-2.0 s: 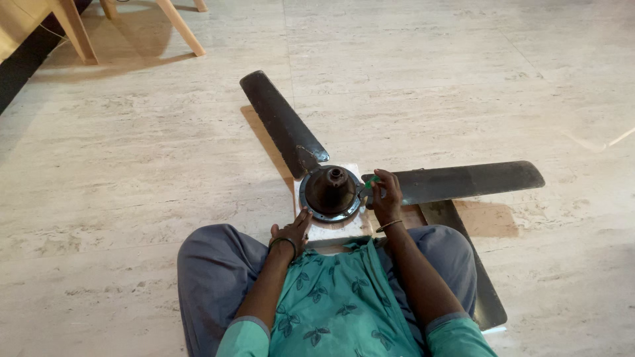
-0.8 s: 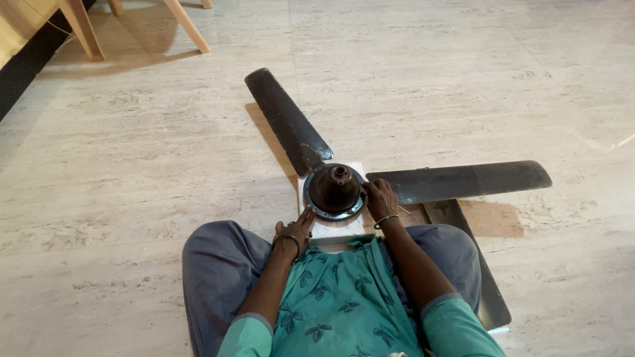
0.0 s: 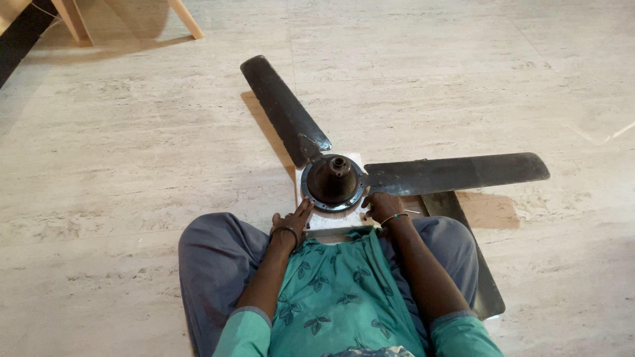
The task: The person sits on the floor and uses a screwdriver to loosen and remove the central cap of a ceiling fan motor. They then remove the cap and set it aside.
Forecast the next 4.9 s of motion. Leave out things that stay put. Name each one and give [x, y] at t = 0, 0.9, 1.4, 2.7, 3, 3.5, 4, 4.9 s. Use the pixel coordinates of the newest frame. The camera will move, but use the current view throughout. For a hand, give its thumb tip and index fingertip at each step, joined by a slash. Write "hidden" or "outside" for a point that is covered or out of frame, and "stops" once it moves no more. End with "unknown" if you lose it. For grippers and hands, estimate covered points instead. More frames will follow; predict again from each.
green-handled screwdriver: [410, 211] [368, 159] [366, 160] [363, 158] stops
left hand: [302, 233]/[312, 201] [316, 227]/[296, 190] [318, 221]/[298, 184] stops
right hand: [367, 214]/[365, 209] [371, 152]/[377, 142] [368, 154]/[375, 145] [362, 151]/[365, 141] [359, 153]/[361, 141] [365, 156]/[358, 142] [363, 153]/[365, 139] [350, 156]/[352, 147]

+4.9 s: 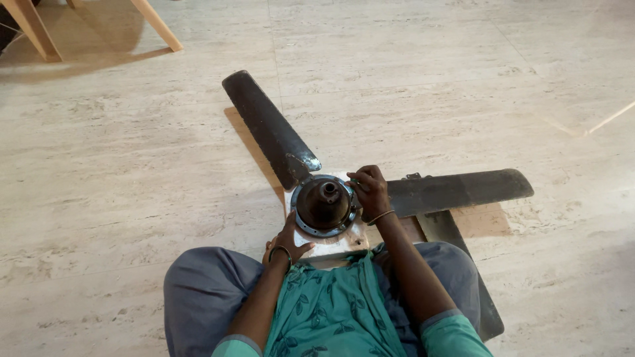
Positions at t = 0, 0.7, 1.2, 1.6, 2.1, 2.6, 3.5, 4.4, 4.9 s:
left hand: [313, 245]/[292, 209] [315, 246]/[291, 209] [340, 212]/[314, 179] [339, 213]/[315, 181] [339, 215]/[315, 180] [284, 232]/[260, 208] [294, 238]/[284, 212] [290, 238]/[285, 217] [289, 236]/[284, 215]
right hand: [346, 183]/[348, 174] [360, 181]/[353, 175] [362, 183]/[355, 178] [358, 183]/[360, 177] [362, 182]/[359, 171] [368, 182]/[366, 169] [363, 178]/[362, 168] [362, 182]/[353, 174] [356, 177]/[358, 170]

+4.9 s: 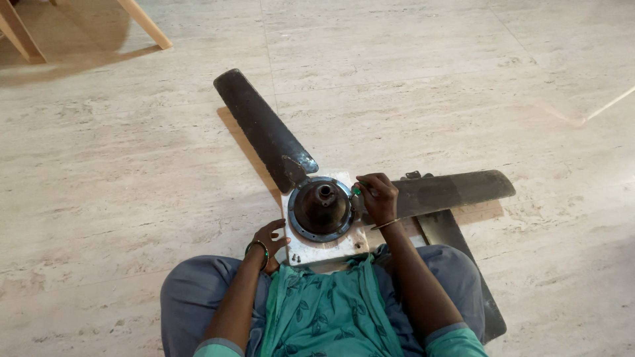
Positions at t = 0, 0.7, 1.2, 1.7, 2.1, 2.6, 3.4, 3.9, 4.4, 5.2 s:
left hand: [289, 242]/[283, 220] [292, 241]/[285, 220] [294, 240]/[288, 219] [295, 241]/[289, 221] [295, 241]/[290, 221] [294, 242]/[290, 221] [294, 242]/[289, 221] [291, 231]/[292, 220] [359, 234]/[363, 213] [354, 233]/[363, 214]
right hand: [356, 183]/[358, 176] [361, 185]/[363, 178] [357, 193]/[352, 184] [364, 192]/[358, 179] [367, 183]/[370, 177] [359, 192]/[359, 181] [363, 187]/[364, 180] [371, 188]/[361, 178] [362, 192]/[361, 182] [365, 190]/[363, 177]

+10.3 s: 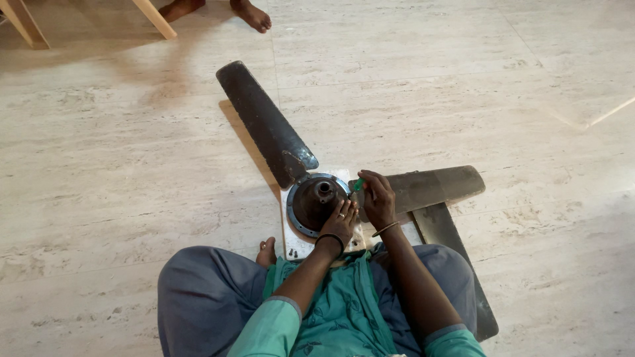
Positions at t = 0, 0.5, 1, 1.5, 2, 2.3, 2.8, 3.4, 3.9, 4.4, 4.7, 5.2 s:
green-handled screwdriver: [358, 185] [361, 184] [361, 184] [365, 185] [375, 182] [396, 218] [394, 215] [389, 216] [367, 211] [387, 222] [399, 229] [423, 197]
dark fan blade with gold ornament: [421, 188] [421, 188] [421, 188] [421, 188] [421, 188] [421, 188] [421, 188] [421, 188] [421, 188] [421, 188] [415, 187] [436, 171]
small dark screw: hidden hidden hidden hidden [352, 195] [351, 194] [350, 191] [350, 191] [353, 210] [350, 233] stops
left hand: [347, 229]/[357, 208] [348, 228]/[357, 209] [345, 228]/[356, 209] [349, 225]/[356, 208] [352, 234]/[360, 214] [323, 242]/[335, 225] [286, 230]/[285, 215] stops
right hand: [365, 182]/[360, 173] [366, 181]/[363, 170] [369, 181]/[367, 171] [371, 181]/[370, 171] [380, 181]/[382, 172] [354, 194]/[355, 191] [354, 191]/[355, 191] [351, 192]/[351, 189] [359, 211]/[358, 208] [352, 229]/[352, 226] [360, 217]/[365, 191] [386, 190]/[389, 190]

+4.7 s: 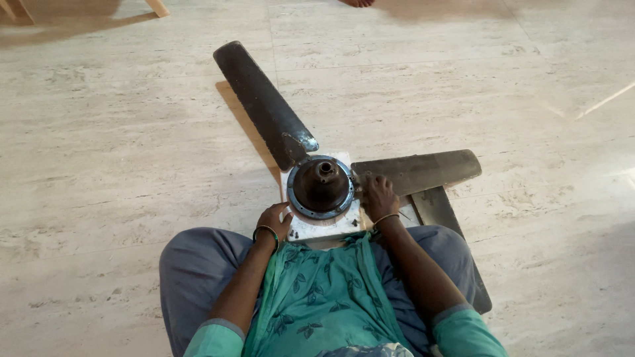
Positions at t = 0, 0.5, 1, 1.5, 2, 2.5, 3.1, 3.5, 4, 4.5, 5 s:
green-handled screwdriver: [402, 213] [425, 183] [588, 95] [455, 166] hidden hidden [368, 179] [358, 169] [358, 177] [359, 184] [341, 219]
dark fan blade with gold ornament: [419, 173] [439, 157] [513, 165] [464, 217] [444, 204] [438, 212] [454, 228] stops
ceiling fan motor with attached blade: [320, 185] [320, 185] [320, 185] [320, 185] [320, 185] [320, 185] [320, 185] [324, 178] [321, 166] [316, 169] [305, 175]
white foam block: [322, 219] [322, 219] [322, 219] [322, 219] [322, 219] [322, 219] [325, 219] [322, 211] [314, 199] [308, 202] [298, 204]
left hand: [292, 214]/[287, 202] [289, 214]/[285, 202] [291, 215]/[286, 203] [287, 214]/[283, 205] [290, 212]/[285, 204] [310, 248]/[286, 199] [303, 245]/[284, 195] [289, 227]/[286, 176] [271, 192]/[249, 163] [282, 199]/[280, 188] [259, 170]/[260, 172]
right hand: [363, 202]/[369, 177] [388, 176]/[392, 176] [511, 110]/[500, 106] [454, 173]/[446, 170] [440, 172]/[434, 164] [420, 161]/[419, 151] [362, 181]/[361, 162] [354, 169]/[354, 153] [353, 177]/[366, 171] [348, 185]/[364, 179] [330, 224]/[343, 218]

